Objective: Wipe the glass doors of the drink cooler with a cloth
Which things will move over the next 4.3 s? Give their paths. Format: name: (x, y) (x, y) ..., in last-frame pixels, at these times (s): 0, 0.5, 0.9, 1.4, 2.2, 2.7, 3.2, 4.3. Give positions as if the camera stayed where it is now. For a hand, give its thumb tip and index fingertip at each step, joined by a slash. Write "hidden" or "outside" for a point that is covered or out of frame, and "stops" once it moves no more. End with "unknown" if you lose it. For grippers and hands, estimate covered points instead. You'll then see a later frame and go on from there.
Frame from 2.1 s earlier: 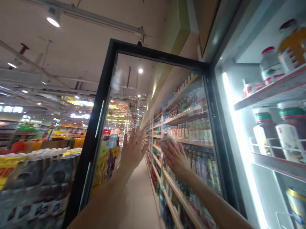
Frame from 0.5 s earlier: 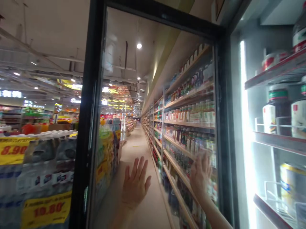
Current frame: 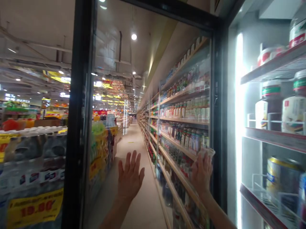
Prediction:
small pale cleaning cloth: (207, 156) (179, 146) (195, 145) (185, 147) (204, 133) (169, 138) (172, 132) (200, 124)
left hand: (141, 165)/(140, 153) (141, 166)/(140, 153) (142, 166)/(140, 153) (142, 165)/(140, 153) (141, 160)/(140, 147) (138, 151)/(135, 139) (135, 140)/(133, 127) (136, 140)/(133, 127)
right hand: (193, 164)/(196, 153) (171, 162)/(170, 150) (182, 157)/(185, 146) (181, 158)/(182, 147) (194, 143)/(197, 133) (172, 149)/(169, 139) (172, 144)/(170, 134) (186, 133)/(192, 123)

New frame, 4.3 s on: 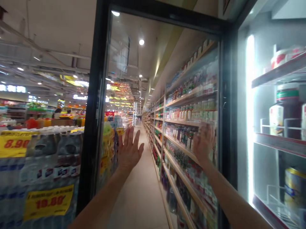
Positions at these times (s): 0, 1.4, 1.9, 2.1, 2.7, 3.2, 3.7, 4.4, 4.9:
small pale cleaning cloth: (207, 128) (198, 128) (203, 135) (157, 141) (179, 117) (173, 118) (196, 103) (215, 98) (201, 92)
left hand: (141, 142)/(139, 130) (141, 142)/(139, 130) (141, 142)/(139, 130) (140, 142)/(138, 130) (143, 126)/(139, 113) (143, 126)/(139, 114) (141, 110)/(137, 97) stops
right hand: (192, 137)/(198, 127) (182, 140)/(186, 129) (188, 145)/(193, 134) (162, 152)/(158, 142) (181, 130)/(180, 120) (175, 129)/(172, 118) (190, 115)/(190, 106) (203, 102)/(207, 95) (187, 99)/(189, 89)

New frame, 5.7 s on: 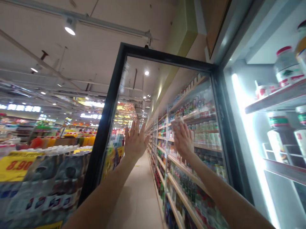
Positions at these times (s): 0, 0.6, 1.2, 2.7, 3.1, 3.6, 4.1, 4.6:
small pale cleaning cloth: (177, 125) (197, 124) (164, 128) (177, 160) (147, 142) (149, 169) (146, 167) (154, 151)
left hand: (148, 135)/(145, 123) (149, 135)/(146, 124) (176, 139)/(173, 128) (170, 170)/(177, 159) (147, 159)/(151, 146) (141, 181)/(150, 168) (137, 182)/(146, 169) (151, 170)/(158, 157)
right hand: (176, 136)/(175, 126) (184, 133)/(188, 123) (180, 136)/(183, 124) (186, 140)/(186, 129) (182, 141)/(182, 130) stops

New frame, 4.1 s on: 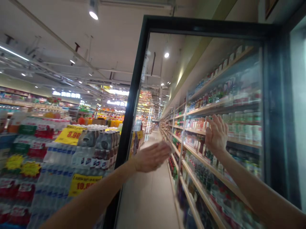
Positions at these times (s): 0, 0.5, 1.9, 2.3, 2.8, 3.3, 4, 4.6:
small pale cleaning cloth: (167, 148) (176, 135) (173, 98) (170, 99) (181, 98) (184, 105) (154, 97) (173, 114)
left hand: (159, 160)/(167, 151) (172, 151)/(179, 141) (185, 115)/(185, 102) (184, 114)/(182, 100) (186, 111)/(184, 98) (186, 117)/(187, 104) (167, 113)/(161, 100) (175, 128)/(176, 114)

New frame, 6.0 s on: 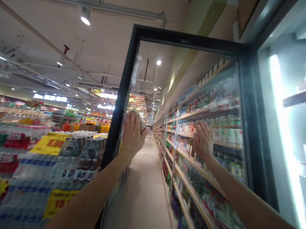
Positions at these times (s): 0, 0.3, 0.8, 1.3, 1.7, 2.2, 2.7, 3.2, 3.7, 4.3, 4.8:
small pale cleaning cloth: (133, 117) (156, 117) (162, 117) (229, 110) (197, 104) (201, 112) (182, 122) (213, 132) (244, 153) (198, 148) (213, 155)
left hand: (150, 133)/(145, 118) (166, 135)/(165, 120) (155, 120)/(150, 104) (153, 121)/(151, 108) (153, 121)/(151, 108) (152, 122)/(150, 110) (153, 126)/(150, 115) (158, 136)/(154, 122) (161, 158)/(157, 144) (160, 159)/(157, 145) (160, 160)/(157, 146)
right hand: (195, 134)/(193, 125) (196, 134)/(193, 125) (164, 126)/(160, 114) (212, 112)/(215, 106) (195, 117)/(194, 109) (203, 125)/(200, 116) (182, 135)/(180, 125) (203, 143)/(205, 134) (221, 158)/(226, 147) (188, 162)/(189, 149) (203, 170)/(203, 158)

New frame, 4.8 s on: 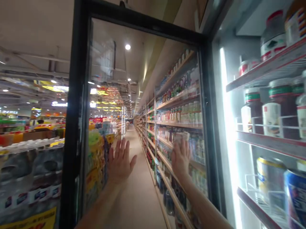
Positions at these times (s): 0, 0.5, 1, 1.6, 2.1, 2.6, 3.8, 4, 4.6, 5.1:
small pale cleaning cloth: (182, 139) (183, 147) (151, 160) (181, 155) (153, 168) (179, 155) (180, 136) (180, 136) (196, 129) (186, 127)
left hand: (134, 155)/(129, 142) (135, 155)/(129, 142) (134, 168)/(134, 155) (136, 167)/(134, 154) (135, 167)/(134, 154) (135, 167)/(134, 154) (134, 167)/(134, 155) (134, 167)/(134, 155) (132, 162)/(132, 149) (124, 145)/(119, 131)
right hand: (174, 153)/(174, 143) (176, 161)/(175, 150) (155, 174)/(151, 163) (180, 169)/(177, 158) (158, 183)/(153, 172) (176, 169)/(174, 158) (176, 151)/(174, 141) (179, 150)/(177, 141) (186, 138)/(188, 129) (174, 139)/(175, 129)

